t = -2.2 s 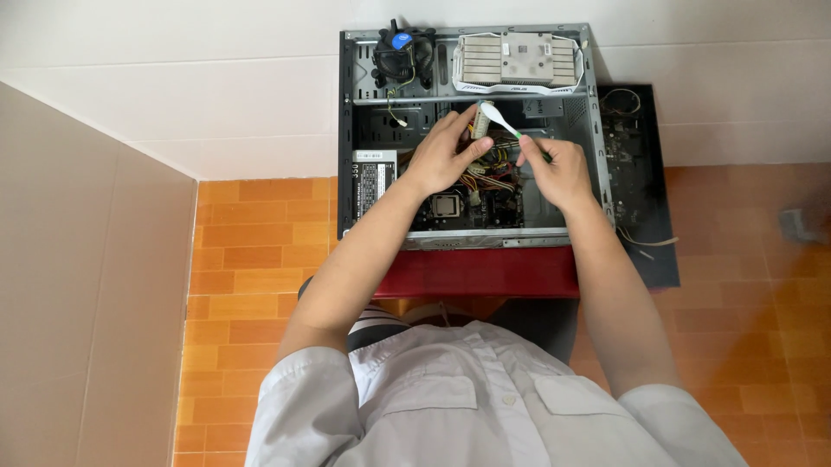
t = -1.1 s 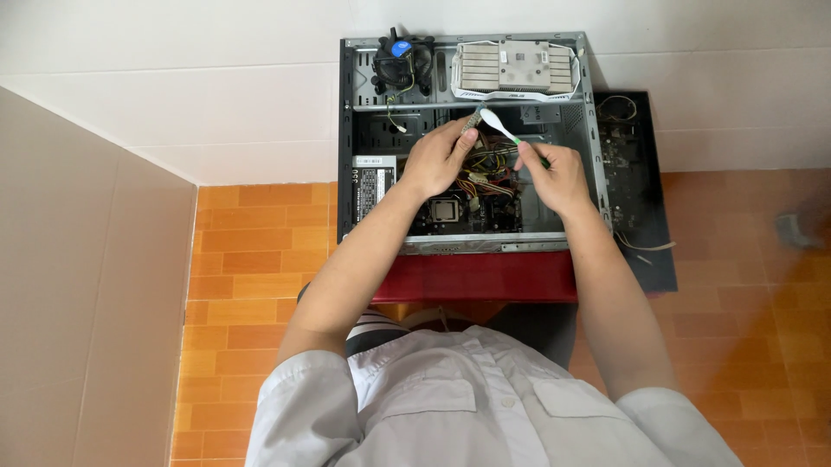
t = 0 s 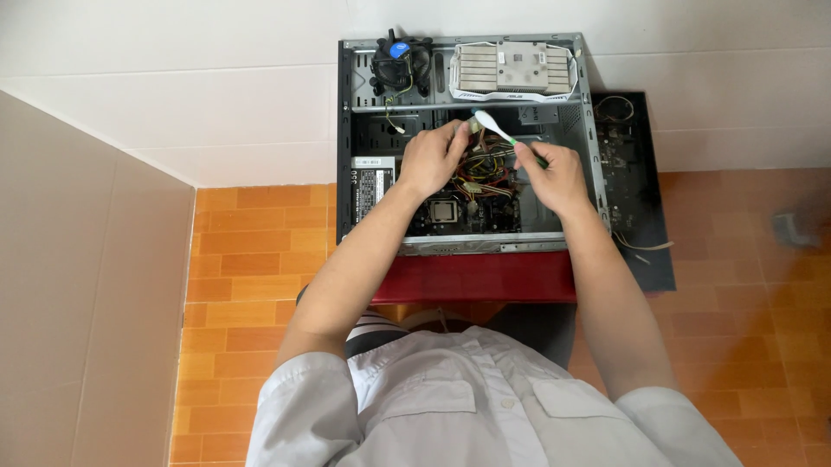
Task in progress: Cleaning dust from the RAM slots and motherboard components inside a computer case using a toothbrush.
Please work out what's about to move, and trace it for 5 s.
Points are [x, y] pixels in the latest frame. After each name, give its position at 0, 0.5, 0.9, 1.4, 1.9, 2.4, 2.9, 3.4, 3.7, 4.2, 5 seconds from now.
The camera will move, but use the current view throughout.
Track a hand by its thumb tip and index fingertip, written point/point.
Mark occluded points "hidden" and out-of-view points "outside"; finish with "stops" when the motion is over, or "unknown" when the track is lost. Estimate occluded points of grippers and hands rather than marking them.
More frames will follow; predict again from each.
white and green toothbrush: [512, 140] [515, 139] [514, 141] [539, 125] [518, 144] [554, 143] [566, 150] stops
large white 24-pin power connector with cable: [473, 125] [476, 122] [477, 124] [492, 145] [501, 163] [532, 149] [538, 148] stops
left hand: [464, 127]/[469, 144] [464, 126]/[471, 141] [464, 128]/[478, 133] [492, 158]/[499, 137] [498, 186]/[503, 153] [452, 172]/[460, 150] [446, 181]/[442, 150] [435, 183]/[440, 146] [446, 174]/[447, 155] [452, 167]/[460, 160] [458, 157]/[466, 155]
right hand: [518, 147]/[515, 169] [520, 144]/[528, 169] [519, 143]/[529, 170] [531, 140]/[548, 163] [510, 159]/[532, 179] [547, 141]/[548, 151] [557, 135]/[554, 140] unknown

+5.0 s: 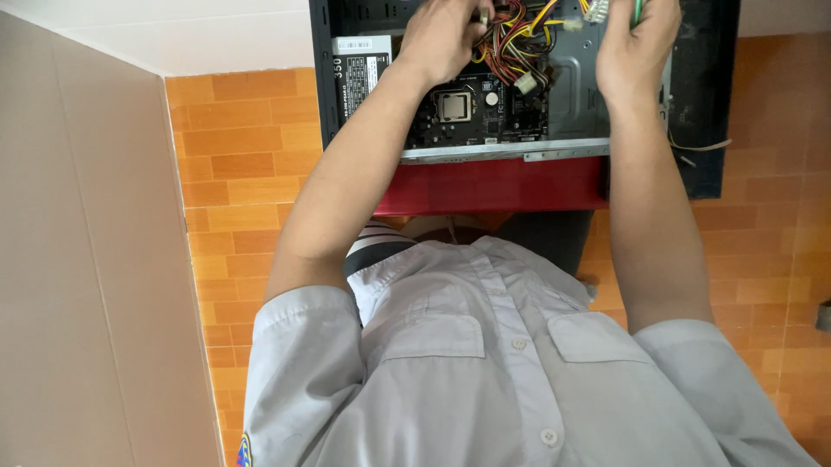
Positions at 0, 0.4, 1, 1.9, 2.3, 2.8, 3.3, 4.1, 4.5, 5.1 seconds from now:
white and green toothbrush: [638, 9] [648, 0] [632, 9] outside [549, 8] [555, 0] [549, 12] [553, 8] stops
large white 24-pin power connector with cable: [599, 10] [609, 1] [596, 11] [472, 90] stops
small cream power connector with multicolored wires: [483, 16] outside [500, 2] outside outside outside outside stops
left hand: [474, 27]/[485, 23] [491, 10]/[488, 5] [500, 4]/[478, 14] outside outside outside outside [496, 0]/outside stops
right hand: outside/[627, 14] outside/[637, 9] [605, 11]/[611, 20] [558, 17]/[558, 38] [557, 17]/[545, 49] [563, 13]/[553, 52] stops

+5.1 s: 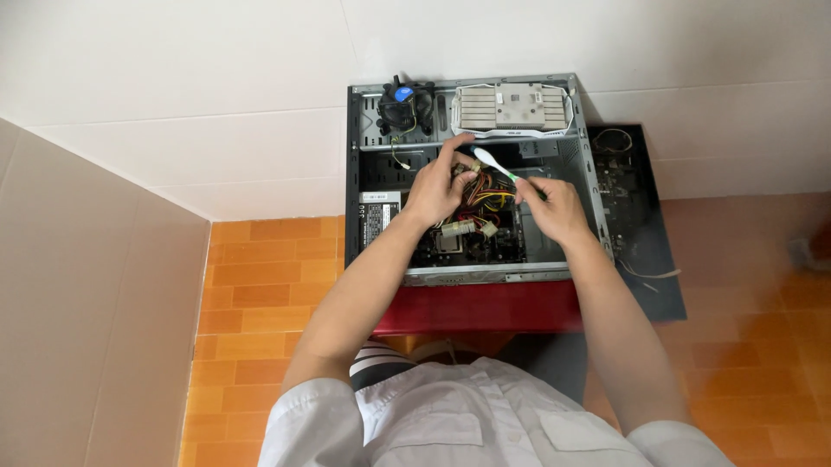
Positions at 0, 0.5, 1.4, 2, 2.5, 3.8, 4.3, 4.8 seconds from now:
left hand: [472, 174]/[472, 137] [474, 176]/[474, 139] [476, 176]/[472, 139] [475, 174]/[472, 138] [475, 175]/[471, 139] [472, 172]/[473, 141] [470, 173]/[469, 152] [479, 186]/[484, 175]
right hand: [519, 183]/[518, 206] [519, 184]/[518, 208] [518, 182]/[517, 205] [522, 182]/[521, 204] [518, 183]/[519, 208] [506, 200]/[511, 199] stops

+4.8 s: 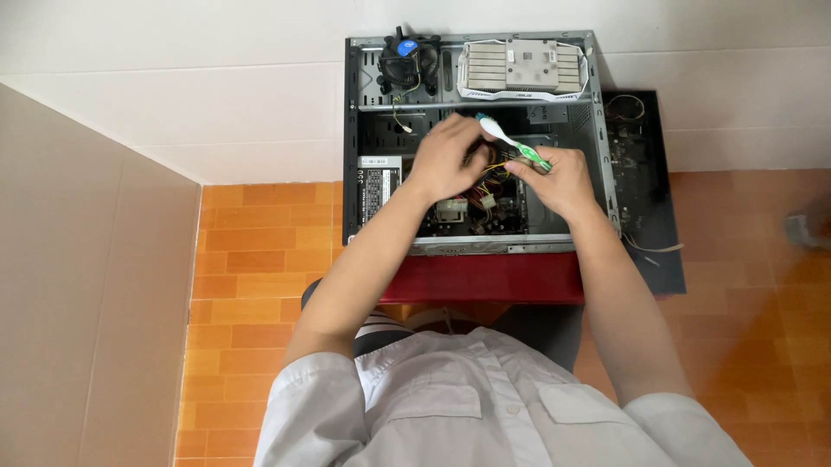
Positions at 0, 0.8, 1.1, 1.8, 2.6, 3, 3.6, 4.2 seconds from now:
small yellowish power connector with yellow and black wires: hidden [504, 163] [500, 161] [500, 161] [483, 136] [483, 132] stops
left hand: [485, 152]/[491, 140] [501, 168]/[497, 169] [501, 166]/[495, 177] [496, 166]/[508, 162] [481, 143]/[482, 139] [480, 140]/[485, 132] [477, 137]/[485, 127] [475, 135]/[483, 126]
right hand: [508, 164]/[525, 177] [512, 161]/[526, 183] [513, 160]/[525, 179] [513, 162]/[515, 164] [520, 151]/[518, 175] stops

